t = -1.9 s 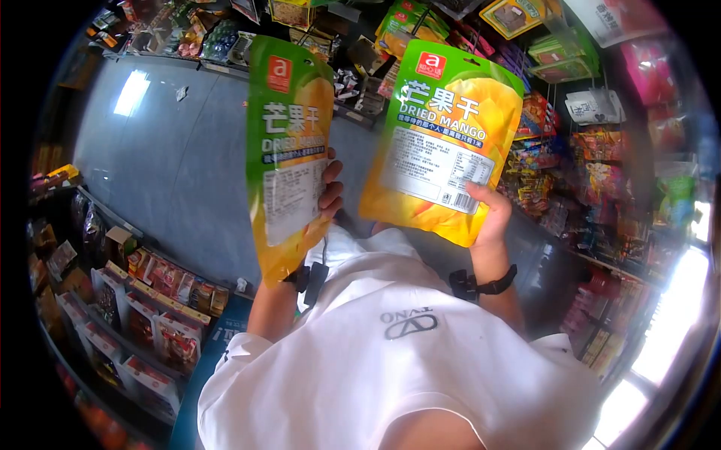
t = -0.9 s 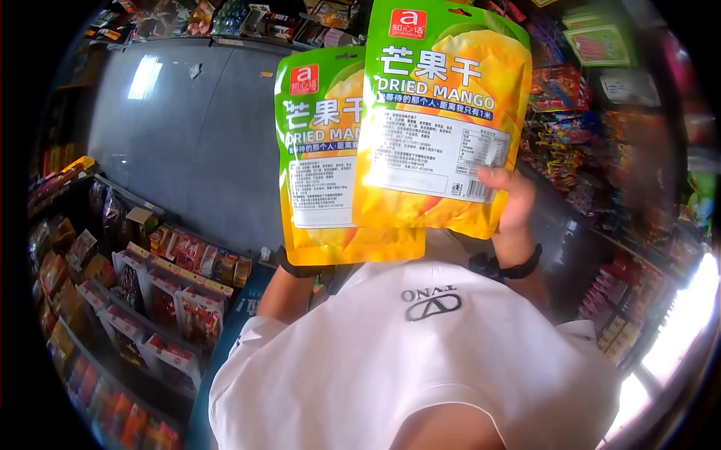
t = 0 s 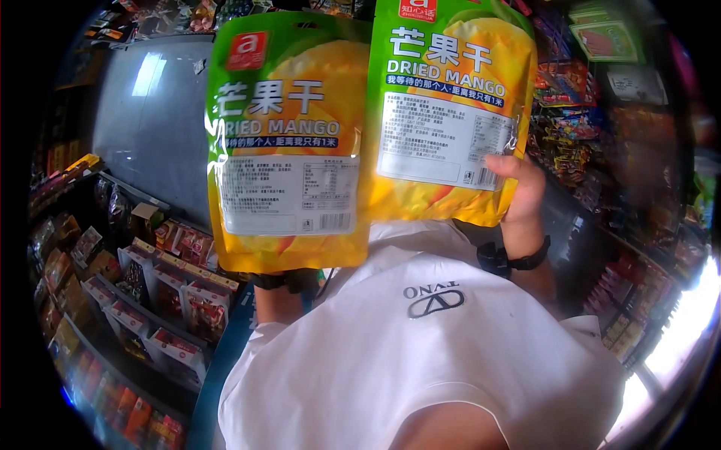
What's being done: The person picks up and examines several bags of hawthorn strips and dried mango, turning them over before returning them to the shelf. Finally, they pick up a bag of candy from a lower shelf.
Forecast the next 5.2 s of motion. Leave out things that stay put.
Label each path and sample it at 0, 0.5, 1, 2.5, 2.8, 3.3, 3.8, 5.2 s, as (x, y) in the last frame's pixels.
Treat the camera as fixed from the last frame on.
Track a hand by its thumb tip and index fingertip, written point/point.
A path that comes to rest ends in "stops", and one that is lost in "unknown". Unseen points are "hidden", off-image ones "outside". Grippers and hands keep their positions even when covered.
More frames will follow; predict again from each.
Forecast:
green and yellow dried mango bag: (290, 141) (281, 137) (305, 140) (329, 122) (381, 98) (386, 111) (330, 106) (401, 57)
green and yellow dried mango bag: (448, 103) (452, 104) (443, 99) (486, 83) (412, 97) (457, 111) (471, 84) (452, 92)
left hand: (253, 197)/(283, 173) (238, 209)/(262, 181) (248, 168)/(273, 143) (326, 155)/(329, 141) (383, 156)/(382, 118) (361, 136)/(337, 111) (331, 127)/(339, 120) (391, 76)/(397, 82)
right hand: (504, 163)/(461, 112) (493, 155)/(476, 124) (496, 138)/(477, 120) (498, 126)/(495, 116) (423, 146)/(415, 130) (424, 148)/(425, 128) (476, 122)/(473, 117) (473, 87)/(468, 82)

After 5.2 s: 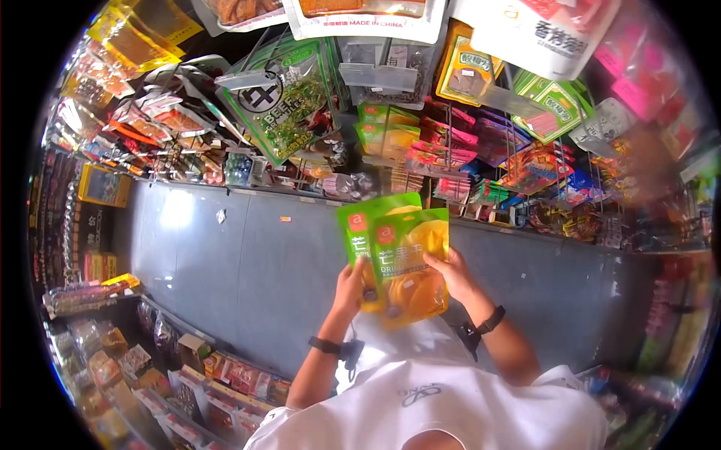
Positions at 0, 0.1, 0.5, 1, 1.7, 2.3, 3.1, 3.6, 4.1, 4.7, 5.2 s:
green and yellow dried mango bag: (366, 238) (364, 229) (372, 185) (369, 164) (374, 154) (380, 139) stops
green and yellow dried mango bag: (411, 265) (403, 257) (390, 219) (391, 196) (392, 190) (394, 176) (399, 179) (399, 179) (399, 179) (397, 176) (394, 193)
left hand: (362, 261)/(370, 262) (360, 246)/(365, 247) (357, 198)/(360, 202) (356, 178)/(358, 180) (358, 167)/(361, 171) (360, 155)/(362, 162) (351, 121)/(358, 119) (358, 120)/(356, 118) (363, 118)/(363, 112) (364, 145)/(358, 136) (362, 173)/(356, 165)
right hand: (427, 255)/(425, 247) (420, 250)/(420, 243) (404, 219)/(408, 214) (403, 200)/(408, 193) (405, 190)/(409, 185) (404, 178)/(409, 172) (410, 178)/(412, 175) (412, 177)/(413, 173) (411, 178)/(412, 174) (408, 178)/(411, 175) (405, 196)/(408, 192)

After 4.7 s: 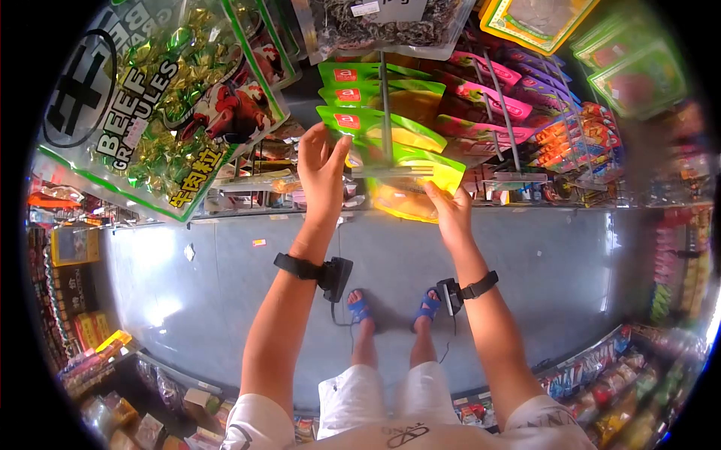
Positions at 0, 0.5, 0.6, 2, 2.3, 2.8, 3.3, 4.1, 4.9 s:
green and yellow dried mango bag: (408, 182) (410, 213) (405, 243) (391, 259) (400, 256) (390, 214) (389, 202) (387, 197) (383, 157)
left hand: (345, 139)/(330, 125) (348, 189)/(335, 175) (373, 249)/(370, 238) (380, 287)/(380, 268) (370, 273)/(359, 258) (360, 238)/(357, 226) (361, 223)/(357, 211) (352, 216)/(354, 214) (335, 240)/(319, 221)
right hand: (428, 184)/(429, 176) (430, 217)/(430, 207) (429, 240)/(430, 230) (375, 323)/(394, 285) (416, 292)/(415, 282) (425, 200)/(425, 190) (427, 178)/(422, 172) (425, 173)/(420, 169) (433, 204)/(444, 187)

